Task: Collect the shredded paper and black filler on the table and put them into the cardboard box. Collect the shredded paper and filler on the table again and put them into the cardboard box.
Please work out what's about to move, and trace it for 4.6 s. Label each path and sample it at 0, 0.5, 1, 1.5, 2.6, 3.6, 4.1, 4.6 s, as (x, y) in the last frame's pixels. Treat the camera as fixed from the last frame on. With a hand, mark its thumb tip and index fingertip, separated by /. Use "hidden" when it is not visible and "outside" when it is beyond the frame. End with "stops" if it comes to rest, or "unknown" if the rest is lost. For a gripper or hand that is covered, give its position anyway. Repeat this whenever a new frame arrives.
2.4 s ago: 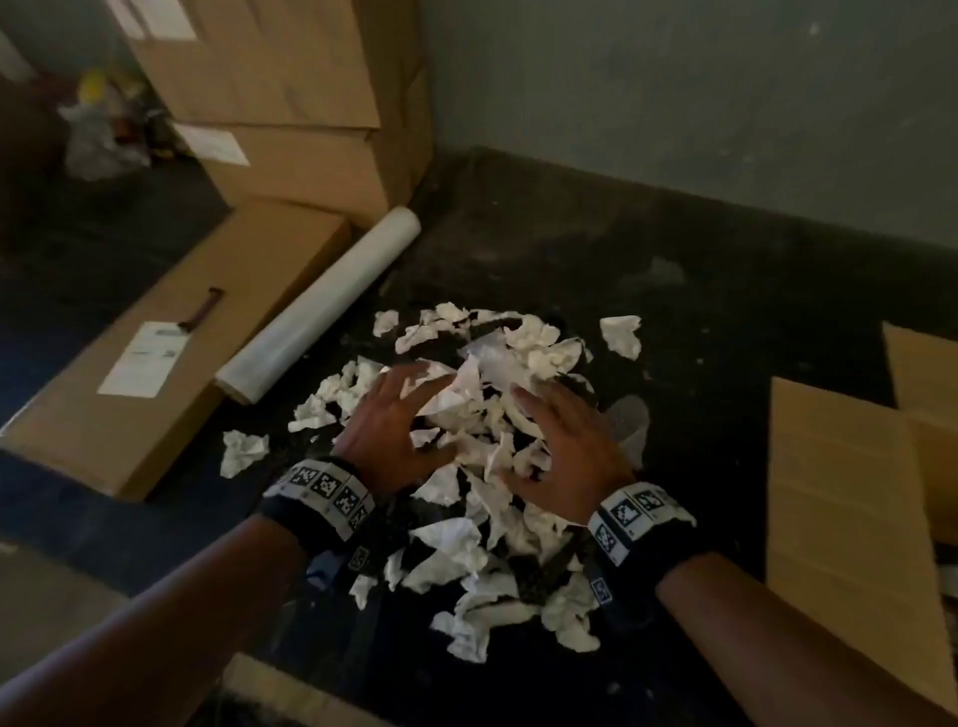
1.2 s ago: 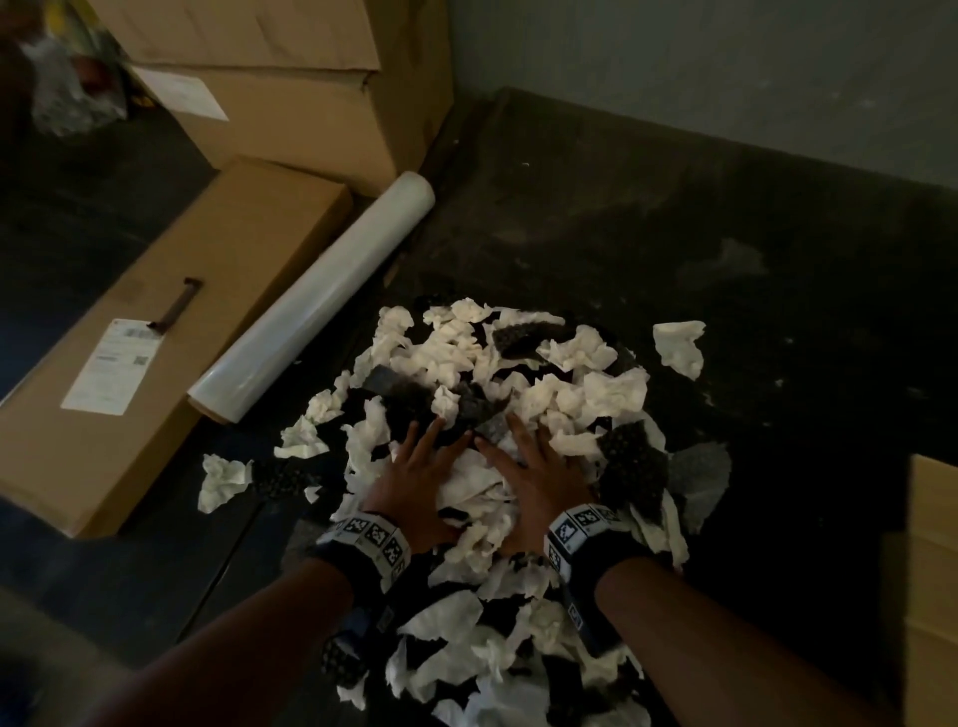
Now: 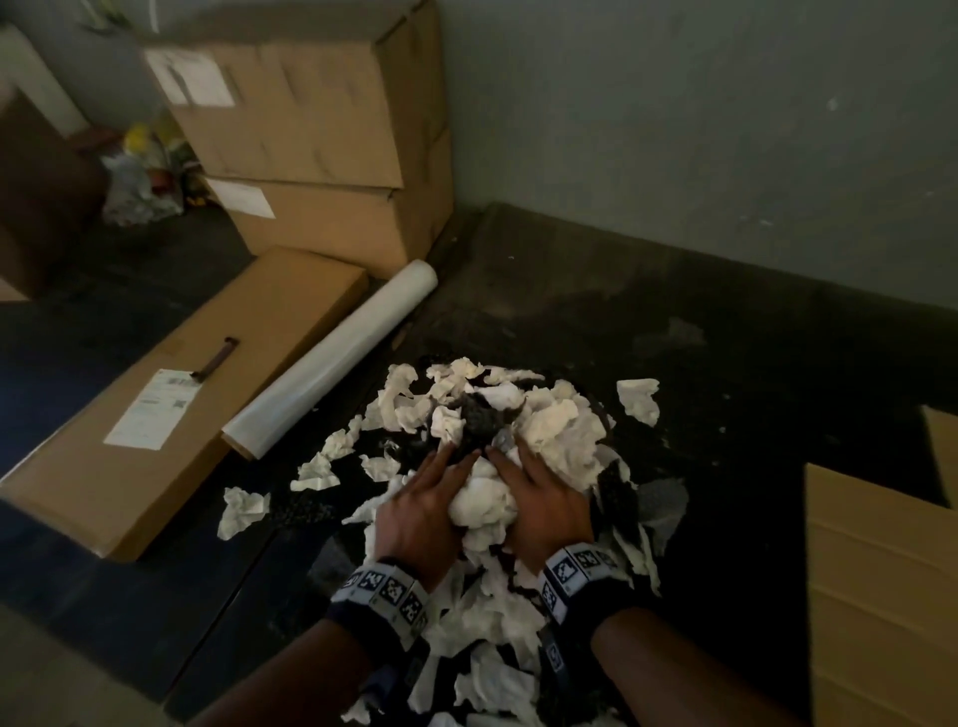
bunch of white shredded paper and black filler: (494, 457) (644, 415) outside outside outside outside outside hidden
left hand: (468, 523)/(476, 452) (586, 493)/(607, 401) outside outside outside outside (800, 585)/(778, 473) (497, 464)/(475, 408)
right hand: (486, 514)/(487, 445) (609, 486)/(632, 396) outside outside outside outside (826, 591)/(823, 486) (549, 467)/(566, 408)

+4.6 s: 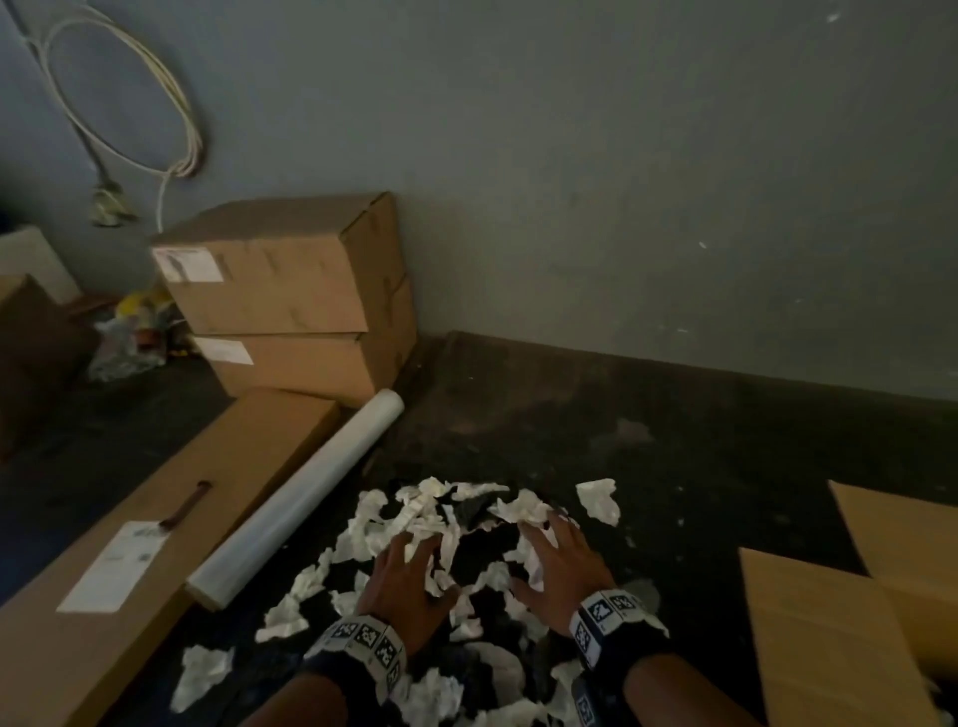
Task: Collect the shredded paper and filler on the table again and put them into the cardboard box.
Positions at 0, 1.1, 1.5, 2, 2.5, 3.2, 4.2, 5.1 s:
bunch of black filler and white paper scraps: (472, 562) (481, 554) (464, 557) (473, 621) (458, 637) (438, 632) (415, 625) (441, 626)
left hand: (461, 583)/(438, 528) (483, 562)/(472, 515) (456, 483)/(450, 451) (479, 572)/(485, 539) (358, 605)/(322, 567) (420, 673)/(410, 618) (348, 593)/(320, 551) (393, 618)/(383, 571)
right hand: (510, 580)/(522, 518) (481, 551)/(491, 514) (461, 506)/(469, 469) (468, 595)/(467, 556) (524, 621)/(567, 560) (466, 664)/(504, 604) (461, 647)/(490, 592) (497, 645)/(524, 584)

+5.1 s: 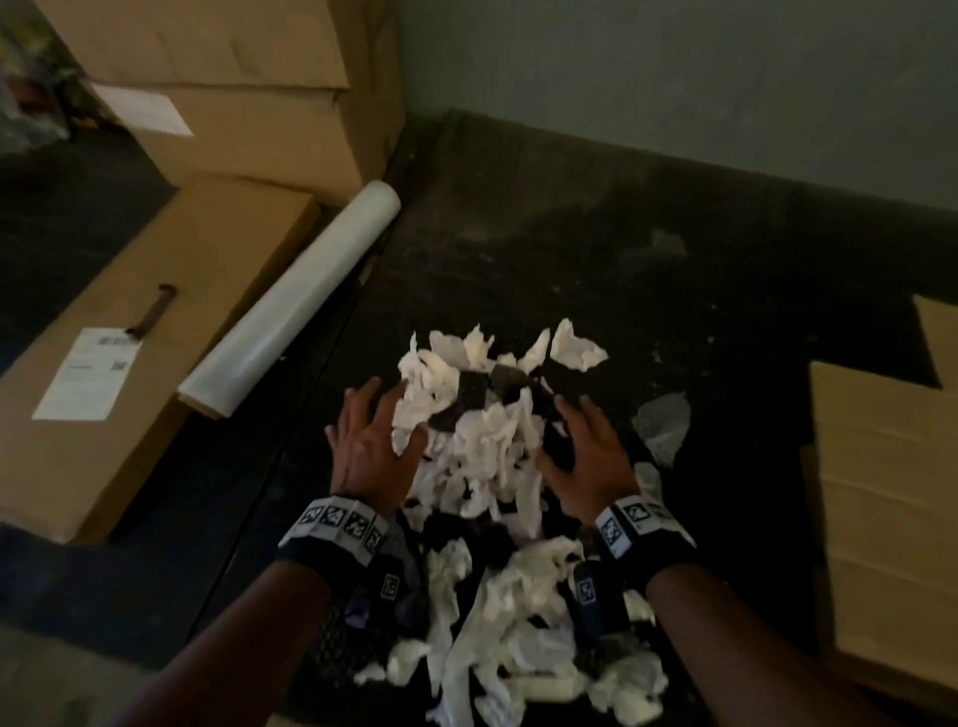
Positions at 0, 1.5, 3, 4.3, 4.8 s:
bunch of black filler and white paper scraps: (479, 435) (478, 466) (514, 455) (490, 434) (485, 443)
pile of white paper scraps and black mesh filler: (509, 630) (516, 580) (544, 628) stops
left hand: (423, 428)/(406, 382) (462, 609)/(494, 568) (515, 512)/(497, 382) (506, 503)/(481, 400) (495, 509)/(471, 412)
right hand: (534, 451)/(561, 396) (524, 601)/(510, 554) (525, 494)/(572, 375) (516, 495)/(500, 389) (492, 497)/(484, 406)

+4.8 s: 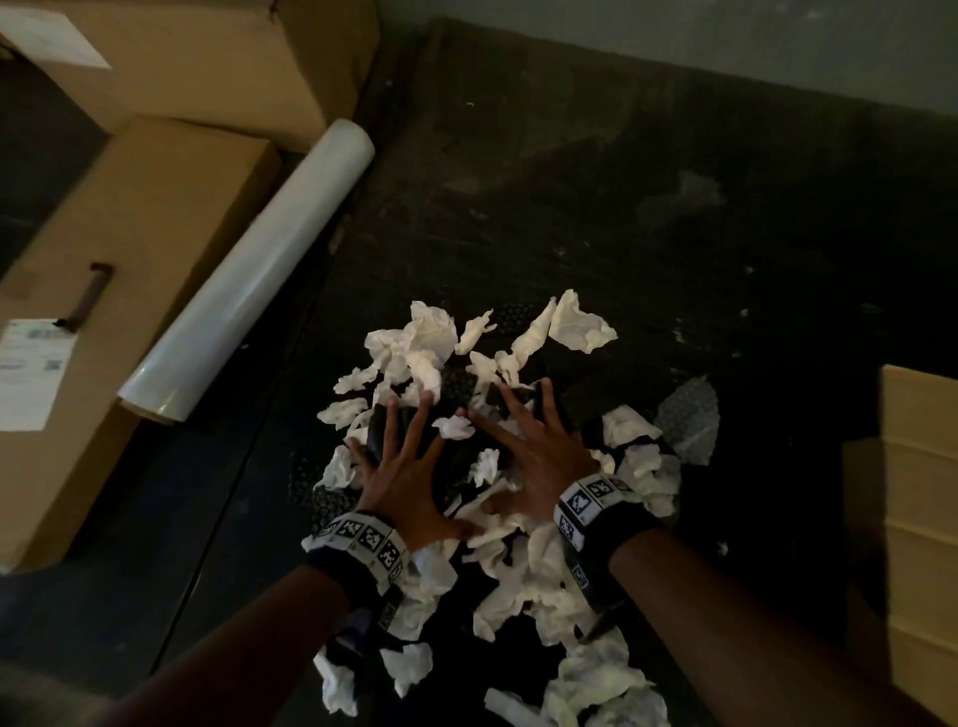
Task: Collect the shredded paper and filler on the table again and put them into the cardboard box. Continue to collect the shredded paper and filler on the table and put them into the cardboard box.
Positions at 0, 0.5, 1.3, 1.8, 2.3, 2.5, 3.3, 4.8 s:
bunch of black filler and white paper scraps: (472, 457) (476, 453) (479, 396) (593, 347) outside outside outside outside
left hand: (485, 530)/(458, 413) (478, 489)/(462, 416) (463, 476)/(460, 394) (621, 517)/(645, 406) outside outside outside outside/(796, 621)
right hand: (482, 512)/(472, 408) (484, 489)/(478, 423) (507, 469)/(506, 402) (646, 482)/(692, 383) outside outside outside outside

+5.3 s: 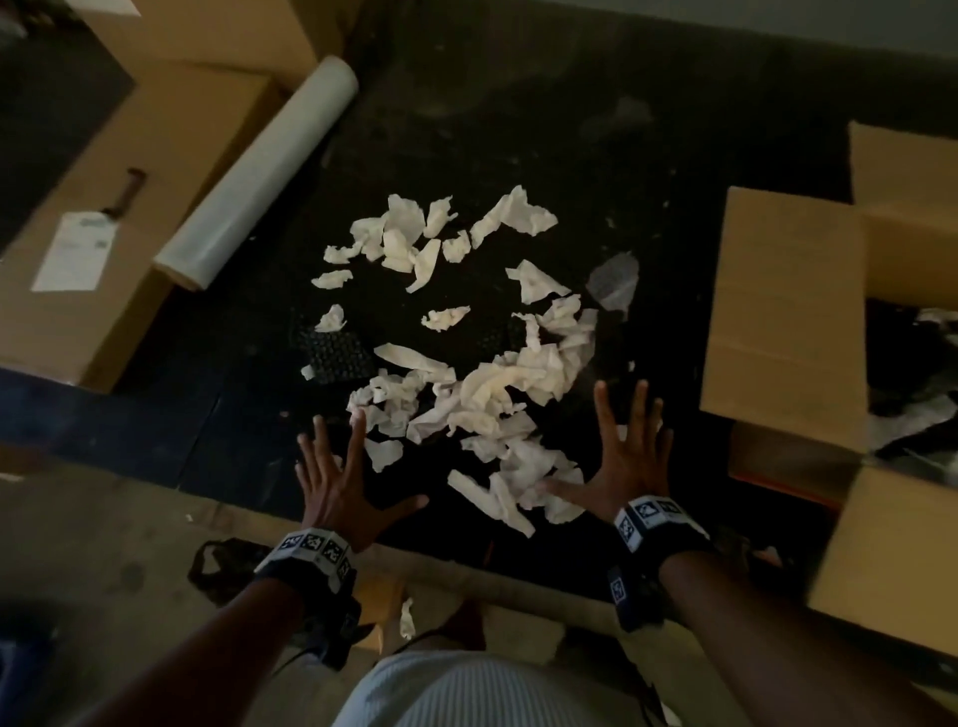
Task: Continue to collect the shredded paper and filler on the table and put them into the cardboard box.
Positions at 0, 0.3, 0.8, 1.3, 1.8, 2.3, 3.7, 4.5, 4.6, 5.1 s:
pile of white paper scraps and black mesh filler: (464, 375) (467, 358) (452, 342) (469, 336) (457, 334) (460, 331) (463, 372) (474, 368) (473, 364) (482, 358)
left hand: (428, 496)/(357, 411) (463, 441)/(421, 370) (382, 358)/(324, 311) (462, 320)/(428, 269) (398, 251)/(349, 214) (458, 273)/(452, 206) (443, 388)/(420, 283) (450, 418)/(438, 366) stops
right hand: (536, 484)/(605, 384) (467, 444)/(507, 362) (516, 329)/(560, 281) (487, 304)/(506, 272) (485, 224)/(531, 183) (447, 271)/(453, 208) (476, 368)/(491, 302) (481, 490)/(469, 437) (512, 485)/(482, 432) (539, 428)/(508, 377)

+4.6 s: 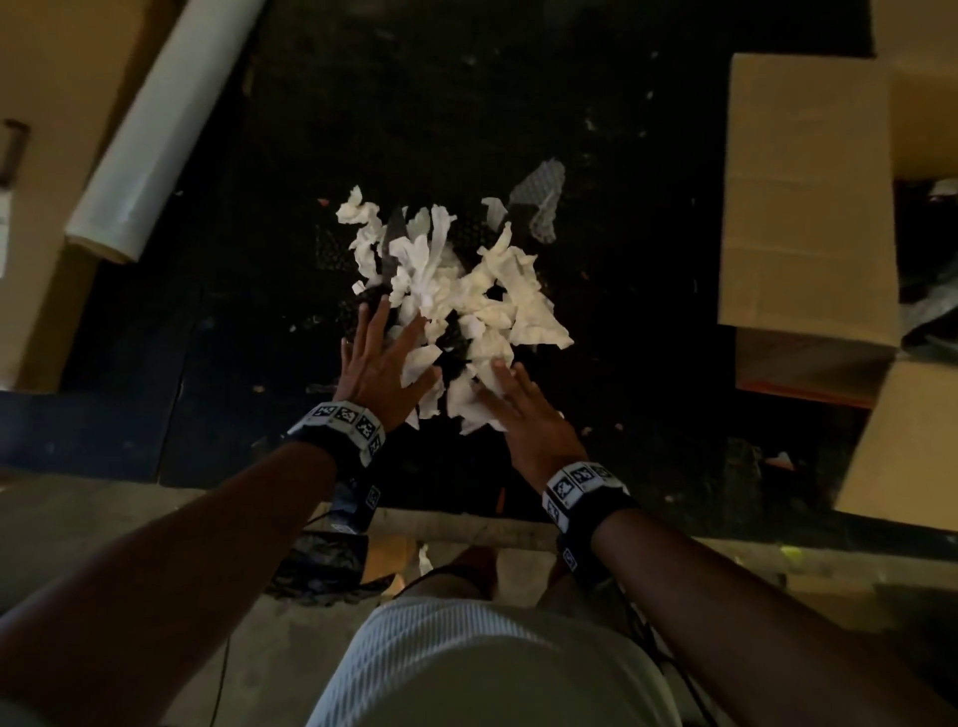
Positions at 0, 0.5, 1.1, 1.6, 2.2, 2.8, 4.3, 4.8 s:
pile of white paper scraps and black mesh filler: (457, 307) (466, 299) (439, 294) (451, 293) (428, 293) (454, 296) (437, 300) (442, 306)
left hand: (438, 367)/(419, 315) (436, 367)/(420, 315) (445, 381)/(402, 302) (455, 417)/(404, 343) (451, 419)/(391, 332) (462, 338)/(418, 249) (460, 361)/(406, 244) (438, 328)/(409, 258)
right hand: (516, 429)/(477, 379) (540, 367)/(500, 316) (495, 355)/(498, 265) (565, 452)/(536, 411) (462, 284)/(432, 241) (516, 222)/(523, 197) (470, 357)/(425, 239) (446, 328)/(436, 249)

